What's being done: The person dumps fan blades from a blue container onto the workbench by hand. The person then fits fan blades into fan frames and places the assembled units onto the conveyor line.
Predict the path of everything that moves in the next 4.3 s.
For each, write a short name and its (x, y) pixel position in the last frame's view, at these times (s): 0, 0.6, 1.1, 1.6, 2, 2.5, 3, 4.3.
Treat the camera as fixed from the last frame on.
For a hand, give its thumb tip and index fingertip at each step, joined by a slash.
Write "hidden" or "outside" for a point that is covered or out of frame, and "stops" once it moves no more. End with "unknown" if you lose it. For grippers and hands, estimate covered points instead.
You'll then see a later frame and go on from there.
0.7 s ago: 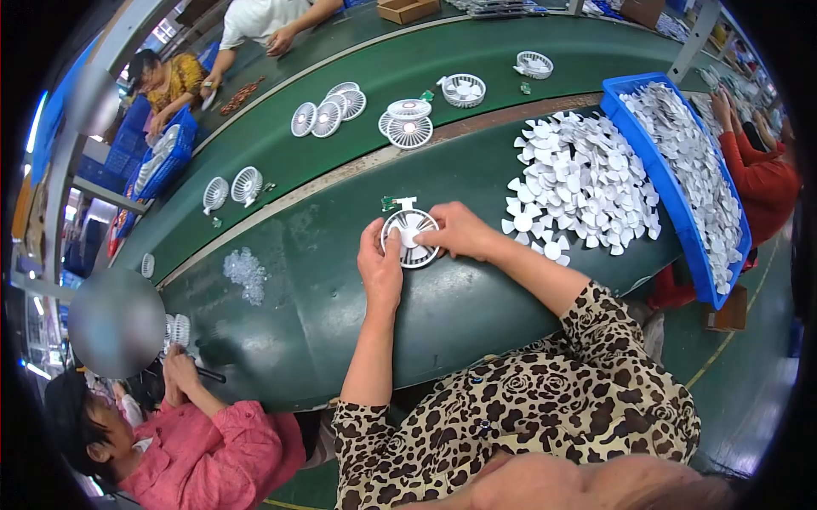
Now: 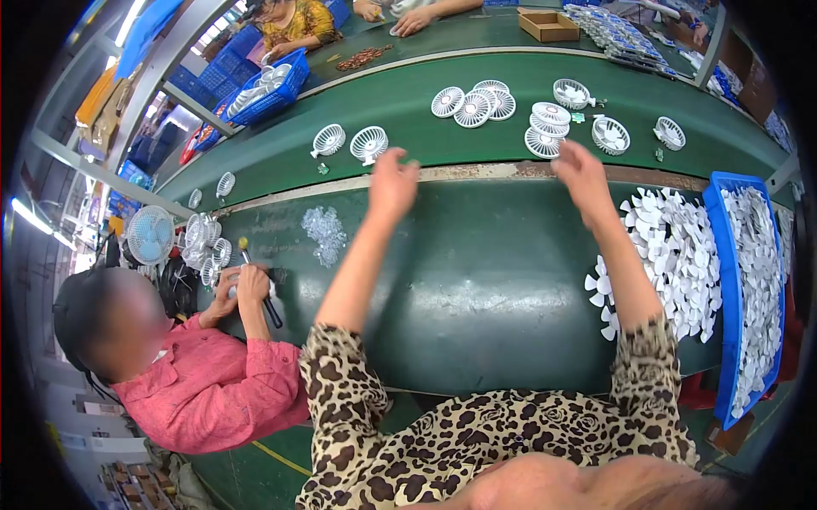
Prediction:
white round fan frame: (369, 143) (386, 146) (479, 253) (521, 269) (524, 274) (515, 273) (551, 146) (551, 146)
white round fan frame: (329, 139) (386, 169) (432, 195) (421, 190) (421, 190) (421, 190) (441, 200) (491, 234)
white plastic fan blade: (603, 284) (603, 284) (603, 284) (600, 277) (524, 273) (515, 269) (551, 147) (551, 147)
left hand: (415, 167)/(401, 156) (372, 133)/(367, 134) (448, 229)/(441, 225) (497, 251)/(505, 245) (509, 256)/(519, 256) (510, 264)/(507, 256) (459, 239)/(452, 216) (467, 232)/(487, 235)
right hand: (556, 163)/(559, 145) (533, 298)/(532, 285) (557, 295)/(559, 287) (594, 285)/(605, 271) (524, 282)/(528, 266) (515, 277)/(525, 264) (595, 215)/(602, 192) (540, 315)/(537, 290)

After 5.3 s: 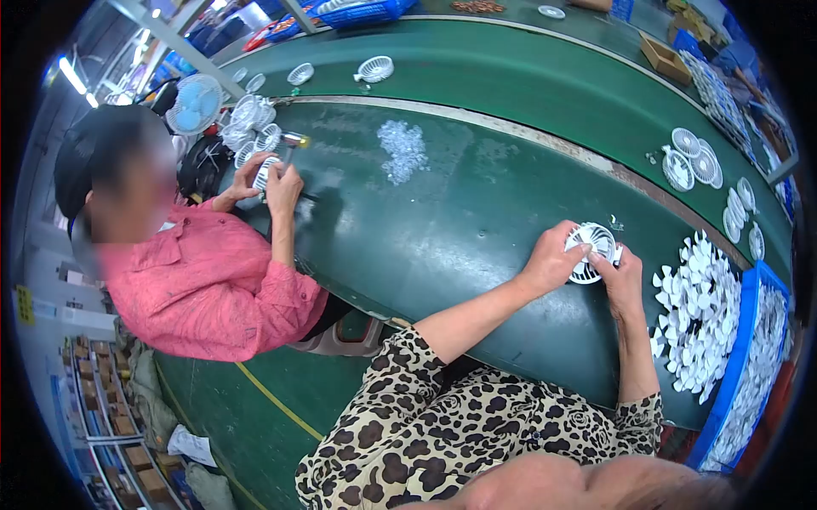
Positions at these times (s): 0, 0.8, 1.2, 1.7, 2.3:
white round fan frame: (590, 251) (631, 142) stops
white round fan frame: (375, 69) (375, 69) (411, 69) (575, 191) (629, 261)
white plastic fan blade: (588, 250) (631, 144) stops
left hand: (587, 247)/(583, 237) (475, 87)/(460, 72) (424, 80)/(421, 76) (586, 238)/(580, 227) (589, 224)/(584, 226)
right hand: (592, 256)/(596, 250) (572, 298)/(576, 282) (577, 292)/(576, 273) (576, 289)/(575, 272) (699, 261)/(707, 249)

